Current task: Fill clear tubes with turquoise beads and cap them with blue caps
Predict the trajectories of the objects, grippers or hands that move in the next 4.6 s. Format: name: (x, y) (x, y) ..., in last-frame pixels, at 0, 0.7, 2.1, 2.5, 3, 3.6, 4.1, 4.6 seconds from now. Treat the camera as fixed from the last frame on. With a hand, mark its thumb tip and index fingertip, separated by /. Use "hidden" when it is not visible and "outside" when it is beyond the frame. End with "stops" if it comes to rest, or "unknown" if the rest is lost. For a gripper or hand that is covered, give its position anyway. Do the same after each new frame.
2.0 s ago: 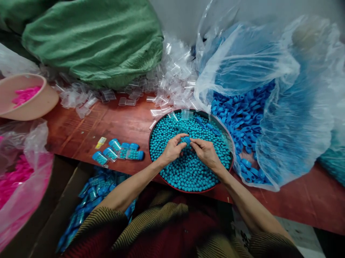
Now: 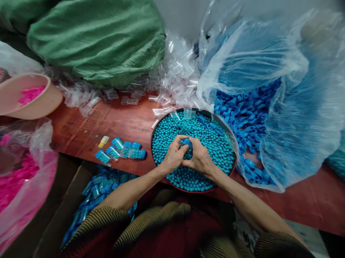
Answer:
bead-filled clear tube with blue cap: (187, 145) (120, 124) stops
bead-filled clear tube with blue cap: hidden hidden (186, 130) (186, 133) (187, 139) (187, 142) (186, 147) (189, 148)
left hand: (189, 146)/(189, 140) (146, 135)/(145, 128) (183, 135)/(184, 128) (186, 135)/(187, 132) (188, 143)/(187, 130) (189, 146)/(188, 133) (190, 153)/(191, 138) (191, 154)/(192, 143)
right hand: (178, 156)/(184, 138) (197, 122)/(200, 117) (194, 133)/(191, 127) (190, 135)/(185, 130) (193, 141)/(186, 140) (194, 143)/(187, 139) (193, 148)/(186, 149) (194, 152)/(187, 152)

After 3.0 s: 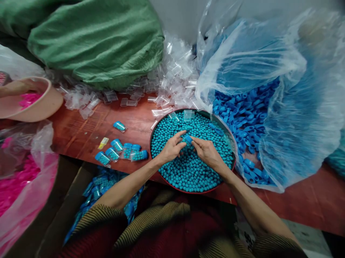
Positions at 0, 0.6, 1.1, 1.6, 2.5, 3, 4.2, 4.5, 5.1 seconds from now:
bead-filled clear tube with blue cap: (186, 140) (186, 142) (185, 147) (187, 149) (186, 148) (178, 150) (126, 135) stops
bead-filled clear tube with blue cap: hidden hidden hidden hidden hidden hidden (186, 140) (183, 141) (183, 147)
left hand: (187, 143)/(186, 131) (188, 147)/(187, 134) (189, 153)/(190, 139) (189, 155)/(191, 143) (188, 153)/(190, 141) (179, 152)/(181, 144) (187, 143)/(191, 140) (187, 142)/(188, 139) (187, 149)/(188, 144)
right hand: (192, 142)/(185, 141) (193, 143)/(186, 140) (192, 149)/(185, 150) (193, 153)/(186, 153) (179, 160)/(186, 139) (175, 162)/(178, 143) (190, 143)/(189, 143) (212, 128)/(212, 128) (209, 131)/(209, 128)

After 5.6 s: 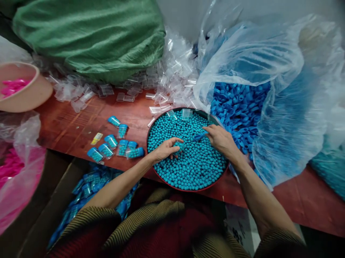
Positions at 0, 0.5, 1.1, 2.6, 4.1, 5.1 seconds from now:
bead-filled clear tube with blue cap: (179, 146) (181, 144) (182, 144) (182, 147) (129, 142) (114, 141)
left hand: (182, 148)/(183, 143) (185, 146)/(186, 139) (185, 147)/(186, 136) (186, 149)/(185, 141) (130, 142)/(130, 134) (141, 132)/(141, 129)
right hand: (205, 135)/(201, 130) (189, 143)/(183, 139) (189, 146)/(183, 144) (193, 149)/(190, 140) (183, 186)/(174, 178) (173, 139)/(170, 134)

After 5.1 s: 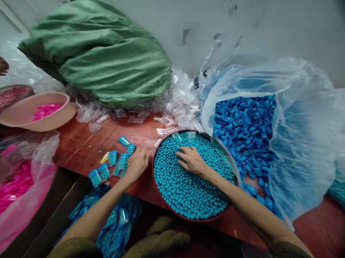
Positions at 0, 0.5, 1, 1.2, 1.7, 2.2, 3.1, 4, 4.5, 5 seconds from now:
bunch of empty clear tubes: hidden (185, 124) (195, 137) (195, 139) (188, 137) stops
bead-filled clear tube with blue cap: hidden hidden hidden hidden (179, 150) (181, 172) (167, 169) (176, 168) (184, 170) (184, 173)
right hand: (179, 160)/(176, 154) (196, 128)/(196, 123) (204, 134)/(200, 129) (202, 144)/(200, 136) (191, 172)/(187, 162) (198, 154)/(195, 148) (190, 180)/(188, 172) (180, 161)/(177, 157) (193, 157)/(191, 154) (197, 152)/(194, 146)

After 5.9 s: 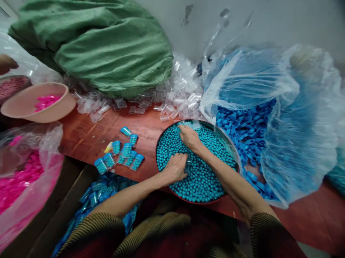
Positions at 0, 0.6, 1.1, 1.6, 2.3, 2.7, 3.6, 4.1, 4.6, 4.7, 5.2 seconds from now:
bead-filled clear tube with blue cap: (188, 163) (187, 159) (191, 160) (189, 159) (174, 152) (178, 152) (183, 152) hidden hidden hidden hidden
handful of blue caps: hidden hidden hidden hidden hidden hidden hidden hidden (238, 140) (236, 141) (208, 138)
left hand: (185, 172)/(189, 159) (188, 169)/(188, 154) (191, 171)/(193, 147) (188, 164)/(189, 148) (175, 161)/(175, 143) (179, 160)/(178, 143) (192, 158)/(194, 146) (186, 160)/(185, 141) (189, 160)/(188, 152) (188, 160)/(188, 152) (189, 161)/(189, 156)
right hand: (181, 132)/(177, 130) (193, 146)/(191, 141) (196, 145)/(194, 135) (190, 155)/(186, 147) (193, 155)/(189, 149) (210, 135)/(205, 138) (187, 142)/(187, 135) (243, 153)/(239, 148) (235, 131)/(230, 132) (235, 131)/(231, 130) (214, 136)/(210, 133)

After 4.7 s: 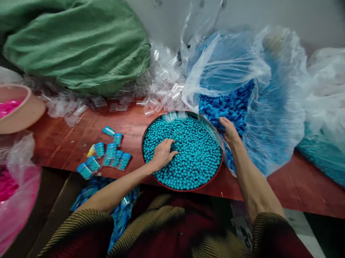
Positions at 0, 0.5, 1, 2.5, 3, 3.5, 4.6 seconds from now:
bead-filled clear tube with blue cap: hidden hidden hidden (177, 145) (175, 150) (176, 155) (169, 157)
handful of blue caps: (220, 127) (191, 128) stops
left hand: (177, 151)/(175, 144) (178, 152)/(177, 148) (179, 153)/(178, 148) (174, 147)/(175, 145) (177, 155)/(177, 141) (178, 158)/(179, 149) (171, 159)/(173, 153)
right hand: (219, 117)/(216, 118) (199, 125)/(195, 122) (206, 136)/(201, 133) (183, 144)/(180, 141) (181, 151)/(178, 151) (184, 159)/(180, 156) (165, 169)/(168, 150)

